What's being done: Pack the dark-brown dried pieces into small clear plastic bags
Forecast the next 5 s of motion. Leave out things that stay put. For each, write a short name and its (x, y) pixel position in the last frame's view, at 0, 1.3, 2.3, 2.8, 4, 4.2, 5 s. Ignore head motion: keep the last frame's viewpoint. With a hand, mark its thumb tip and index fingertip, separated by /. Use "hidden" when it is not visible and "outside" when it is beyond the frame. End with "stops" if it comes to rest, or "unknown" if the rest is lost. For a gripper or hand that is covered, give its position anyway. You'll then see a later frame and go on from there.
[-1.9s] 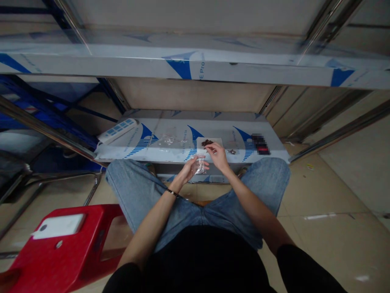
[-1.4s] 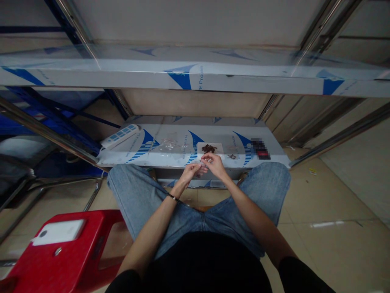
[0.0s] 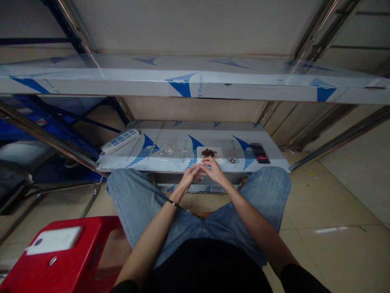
dark-brown dried piece: hidden hidden (207, 159) (205, 156) (202, 166) hidden hidden
left hand: (201, 167)/(203, 167) (204, 172)/(203, 172) (202, 173)/(203, 177) (202, 171)/(203, 170) stops
right hand: (201, 166)/(200, 167) (214, 157)/(208, 154) (208, 161)/(207, 160) (205, 157)/(204, 157) (202, 167)/(201, 168) stops

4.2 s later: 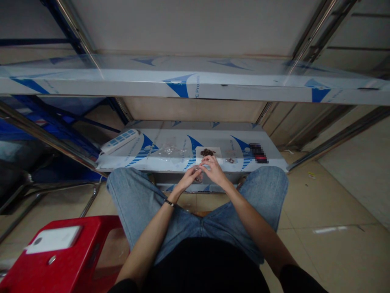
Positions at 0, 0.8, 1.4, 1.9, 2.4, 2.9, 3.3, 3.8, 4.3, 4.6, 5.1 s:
left hand: (203, 170)/(203, 172) (201, 170)/(204, 170) (205, 177)/(202, 177) (204, 174)/(202, 169) (197, 164)/(198, 170) (191, 163)/(192, 168) (195, 164)/(195, 169) (196, 164)/(195, 169) (197, 166)/(196, 168) (197, 167)/(196, 170) (194, 164)/(194, 167)

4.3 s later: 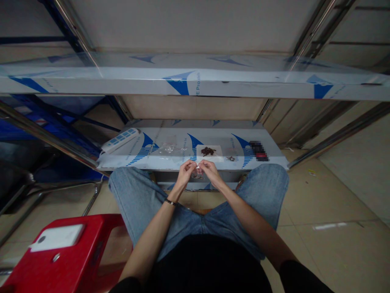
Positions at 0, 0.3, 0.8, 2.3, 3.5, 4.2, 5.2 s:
small clear plastic bag: (197, 172) (197, 173) (197, 170) (236, 145) (230, 151) stops
small clear plastic bag: hidden hidden hidden hidden (164, 152) (172, 155) (194, 168)
left hand: (198, 164)/(197, 167) (198, 166)/(197, 169) (195, 163)/(195, 165) (177, 168)/(181, 159) (165, 158)/(164, 152) (175, 155)/(177, 155) (198, 170)/(196, 170)
right hand: (197, 164)/(199, 169) (197, 165)/(199, 171) (198, 163)/(202, 166) (233, 146)/(235, 144) (237, 152)/(232, 150) (228, 155)/(224, 153) (204, 167)/(204, 167)

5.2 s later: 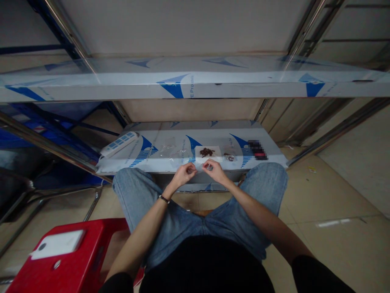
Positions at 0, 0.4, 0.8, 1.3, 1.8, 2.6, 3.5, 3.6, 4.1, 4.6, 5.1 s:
small clear plastic bag: (193, 169) (199, 175) (199, 177) (198, 183) (194, 174) (194, 176) stops
dark-brown dried piece: hidden hidden hidden hidden hidden hidden hidden (208, 155) (204, 154) (196, 168) hidden
left hand: (197, 172)/(195, 171) (201, 179)/(201, 181) (201, 180)/(202, 177) (198, 183)/(202, 181) (191, 173)/(193, 172) (197, 176)/(197, 176) (198, 177)/(197, 178) (198, 177)/(197, 177) (200, 176)/(198, 175) (204, 175)/(203, 174) (204, 173)/(203, 175)
right hand: (203, 168)/(203, 168) (201, 173)/(198, 174) (201, 178)/(197, 179) (201, 187)/(195, 189) (198, 175)/(193, 175) (213, 157)/(210, 154) (209, 157)/(209, 156) (209, 157)/(209, 156) (204, 153)/(203, 154) (194, 170)/(197, 170) (214, 156)/(210, 153)

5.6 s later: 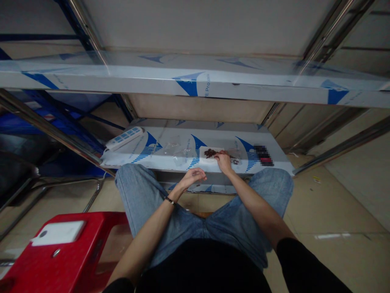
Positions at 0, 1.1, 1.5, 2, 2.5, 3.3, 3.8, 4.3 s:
left hand: (207, 175)/(205, 176) (206, 176)/(206, 178) (206, 172)/(206, 174) (205, 173)/(203, 175) (203, 170)/(203, 172) (205, 170)/(205, 173) (200, 165)/(201, 167) (200, 166)/(200, 170)
right hand: (217, 157)/(214, 157) (199, 171)/(197, 171) (207, 160)/(205, 162) (210, 160)/(207, 160) (205, 158)/(205, 158) (206, 160)/(203, 160) (212, 159)/(209, 157) (211, 160)/(209, 158)

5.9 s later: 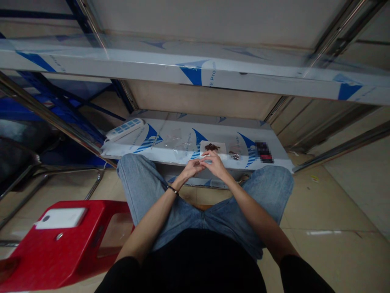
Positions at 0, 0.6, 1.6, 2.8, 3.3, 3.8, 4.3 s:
dark-brown dried piece: hidden hidden (218, 150) (213, 152) (202, 163) hidden hidden
right hand: (201, 163)/(200, 163) (221, 153)/(217, 150) (218, 150)/(217, 149) (213, 152)/(212, 152) (203, 163)/(202, 163) stops

